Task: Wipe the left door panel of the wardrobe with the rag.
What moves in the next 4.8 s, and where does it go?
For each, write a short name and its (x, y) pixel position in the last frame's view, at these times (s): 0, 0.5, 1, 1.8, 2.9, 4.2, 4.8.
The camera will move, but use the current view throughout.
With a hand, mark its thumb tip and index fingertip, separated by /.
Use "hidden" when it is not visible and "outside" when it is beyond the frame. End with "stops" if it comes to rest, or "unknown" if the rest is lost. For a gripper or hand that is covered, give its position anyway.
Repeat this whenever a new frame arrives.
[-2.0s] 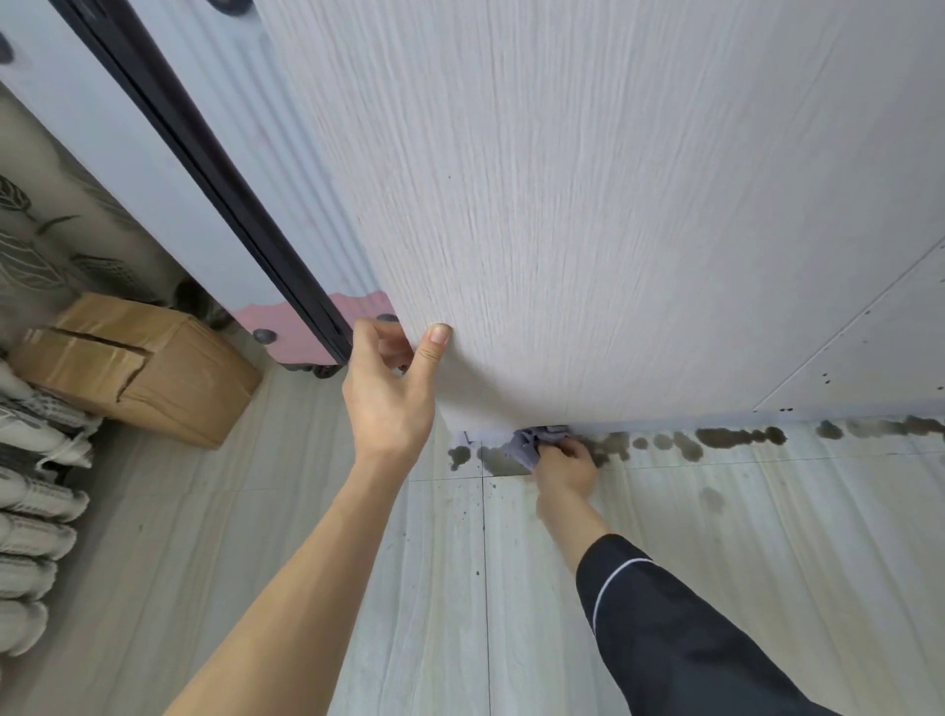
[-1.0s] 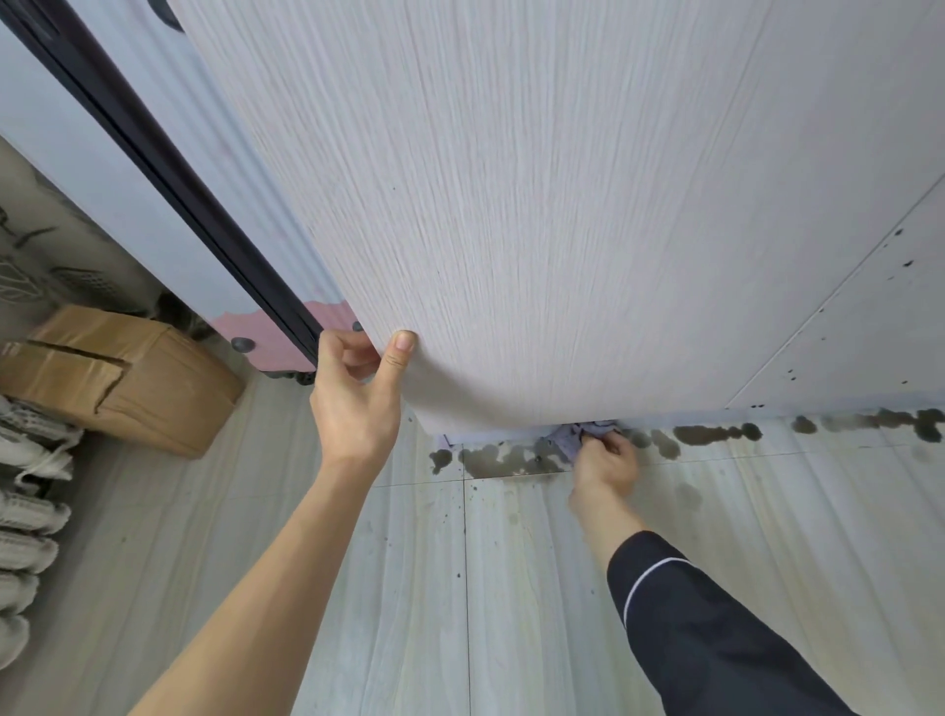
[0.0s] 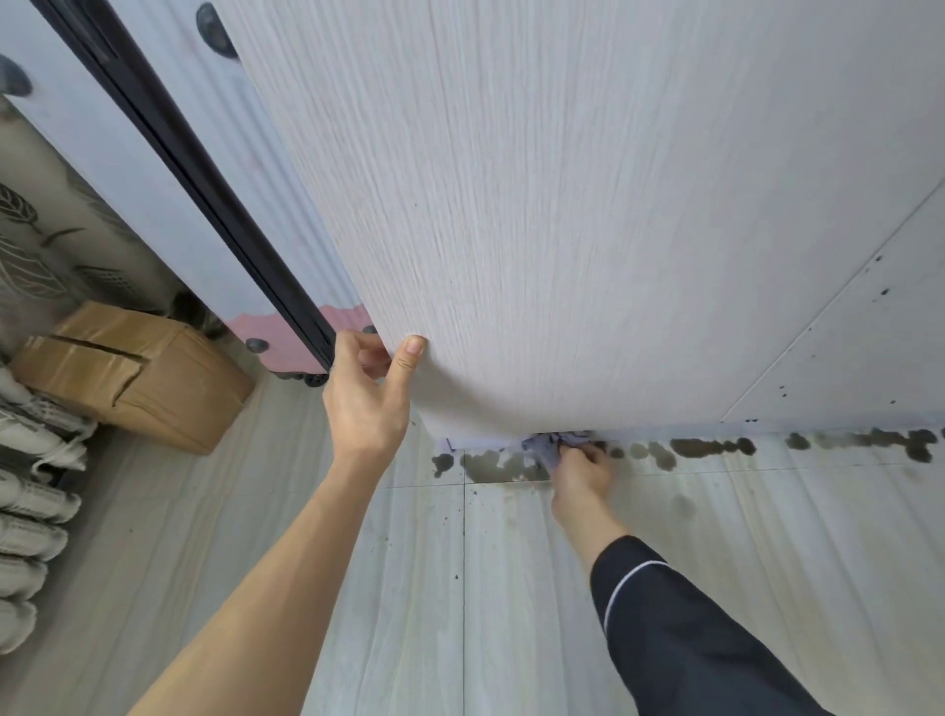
purple-grey rag: (554, 447) (676, 473) outside hidden hidden hidden hidden
left hand: (417, 334)/(388, 354) (497, 452)/(478, 452) outside unknown
right hand: (556, 455)/(558, 442) (683, 473)/(674, 462) outside unknown

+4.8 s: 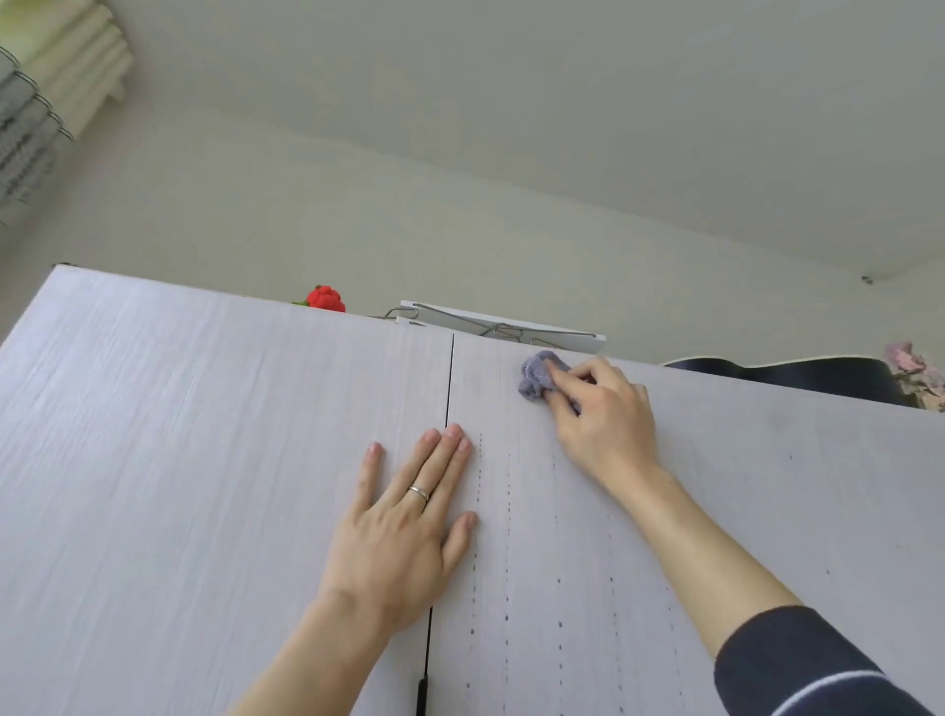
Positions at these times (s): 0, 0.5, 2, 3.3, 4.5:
purple-grey rag: (545, 378) (561, 391) (673, 430) (494, 552) (555, 592)
left hand: (462, 512)/(452, 444) (466, 512)/(456, 441) (476, 626)/(456, 546) (436, 672)/(422, 590) (415, 714)/(411, 617)
right hand: (555, 389)/(545, 367) (569, 414)/(565, 380) (698, 456)/(666, 422) (527, 574)/(484, 531) (612, 626)/(542, 577)

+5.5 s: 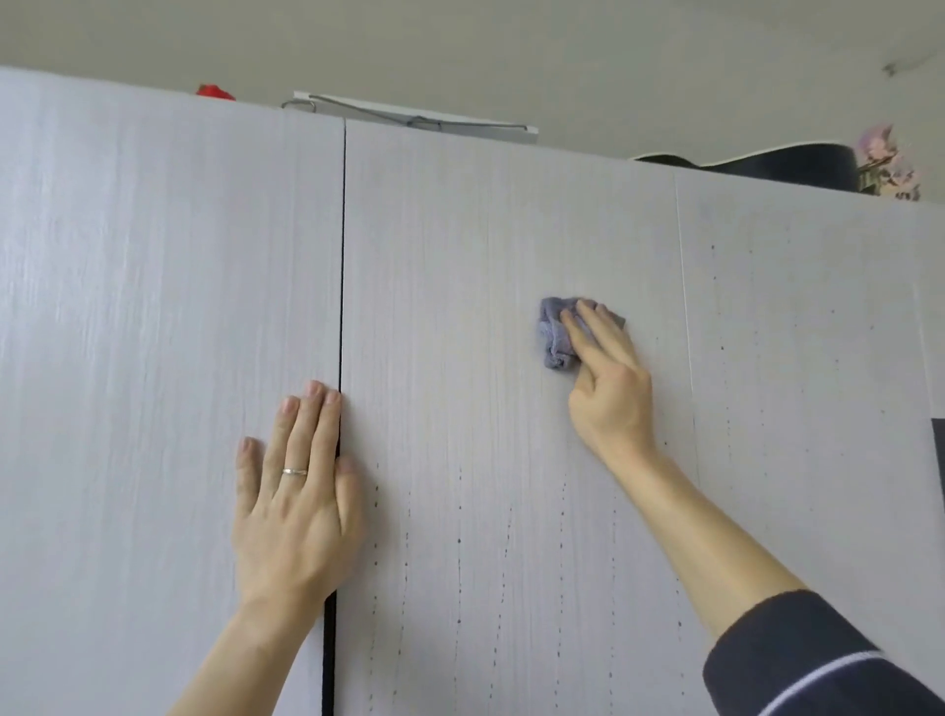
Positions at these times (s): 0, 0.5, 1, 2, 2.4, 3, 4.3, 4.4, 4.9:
purple-grey rag: (571, 329) (596, 308) (644, 437) (555, 424) (491, 541) (443, 456) (458, 525) (408, 667) (519, 608)
left hand: (334, 463)/(325, 396) (337, 458)/(326, 395) (337, 459)/(323, 394) (332, 584)/(305, 522) (327, 586)/(303, 524) (324, 594)/(303, 533) (320, 627)/(305, 555) (318, 629)/(305, 555) (321, 636)/(306, 562)
right hand: (597, 368)/(570, 318) (627, 337)/(597, 295) (674, 475)/(638, 425) (587, 460)/(553, 414) (526, 537)/(476, 523) (481, 471)/(433, 445) (491, 560)/(453, 509) (434, 677)/(389, 648) (557, 634)/(515, 591)

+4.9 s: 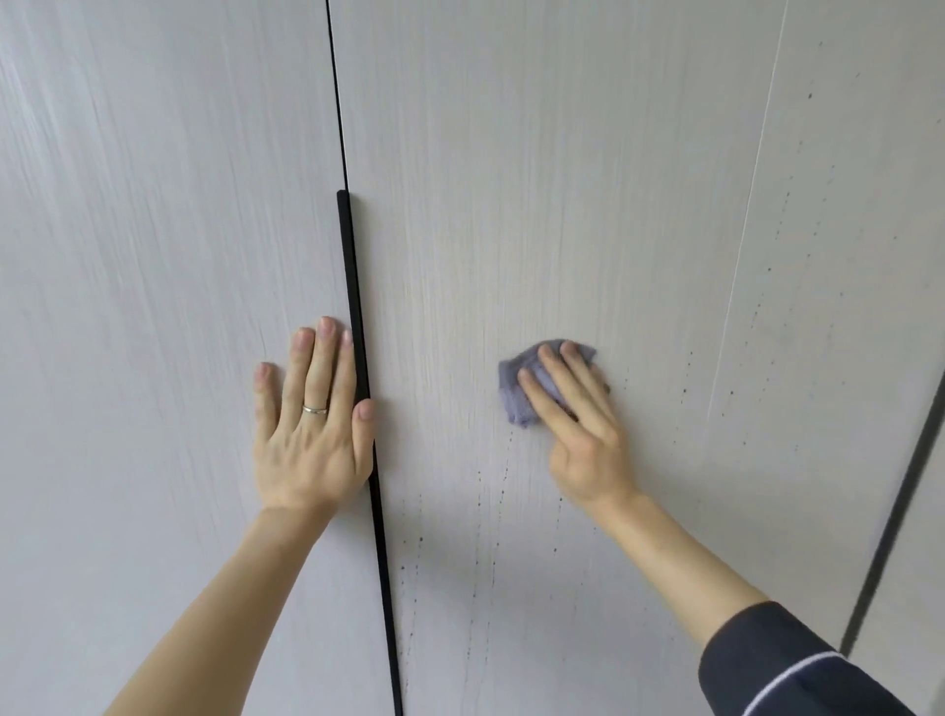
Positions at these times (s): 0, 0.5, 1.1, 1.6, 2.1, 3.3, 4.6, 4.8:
purple-grey rag: (539, 379) (563, 390) (605, 468) (659, 424) (645, 443) (512, 569) (447, 613) (456, 532)
left hand: (356, 396)/(332, 333) (357, 407)/(328, 346) (360, 425)/(322, 375) (366, 431)/(328, 379) (367, 434)/(328, 380) (380, 552)/(354, 502) (388, 661)/(372, 604) (391, 662)/(374, 614)
right hand: (574, 400)/(536, 366) (592, 404)/(554, 379) (642, 471)/(591, 454) (688, 460)/(664, 411) (673, 479)/(651, 430) (551, 576)/(501, 550) (477, 614)/(431, 590) (485, 556)/(447, 514)

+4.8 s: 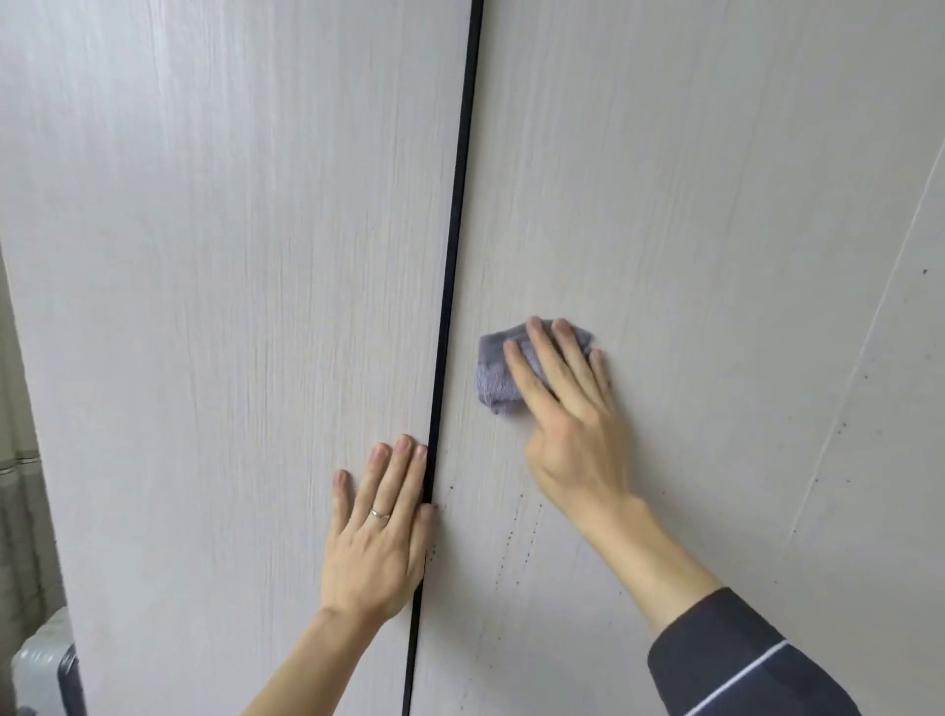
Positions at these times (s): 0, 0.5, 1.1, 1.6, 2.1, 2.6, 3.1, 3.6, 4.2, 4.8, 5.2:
purple-grey rag: (526, 363) (507, 444) (495, 431) (479, 423) (477, 430) (519, 532) (647, 538) (717, 469) (691, 615) (638, 531) (539, 562)
left hand: (423, 504)/(416, 445) (422, 508)/(412, 451) (414, 519)/(410, 466) (412, 519)/(410, 468) (409, 520)/(407, 467) (413, 524)/(407, 469) (417, 532)/(409, 473) (409, 525)/(404, 470) (405, 491)/(391, 438) (418, 596)/(409, 542) (414, 602)/(403, 553)
right hand: (555, 397)/(520, 341) (513, 472)/(501, 411) (505, 467)/(495, 395) (493, 453)/(475, 389) (491, 465)/(477, 402) (532, 567)/(517, 511) (650, 584)/(649, 522) (726, 509)/(749, 443) (693, 647)/(702, 593) (649, 570)/(645, 509) (558, 599)/(535, 534)

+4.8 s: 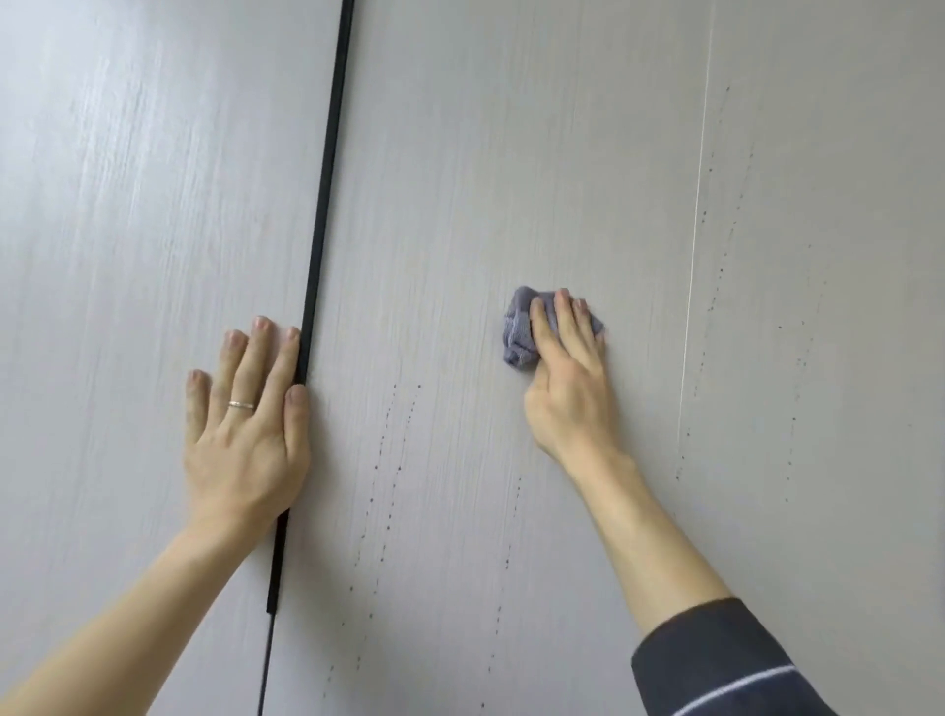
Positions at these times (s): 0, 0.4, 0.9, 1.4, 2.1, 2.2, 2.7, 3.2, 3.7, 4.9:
purple-grey rag: (543, 325) (441, 356) (353, 331) (341, 392) (429, 479) (417, 586) (486, 612) (581, 614) (578, 611) (386, 556)
left hand: (293, 389)/(286, 331) (288, 410)/(279, 354) (264, 465)/(267, 406) (258, 467)/(262, 410) (255, 472)/(260, 410) (259, 472)/(262, 412) (269, 471)/(269, 411) (276, 504)/(271, 438) (261, 575)/(255, 509) (245, 663)/(241, 600)
right hand: (559, 363)/(547, 303) (464, 392)/(436, 330) (375, 371)/(350, 306) (370, 427)/(336, 364) (462, 523)/(430, 454) (456, 600)/(409, 554) (526, 635)/(480, 583) (596, 669)/(594, 595) (598, 669)/(590, 594) (416, 585)/(383, 530)

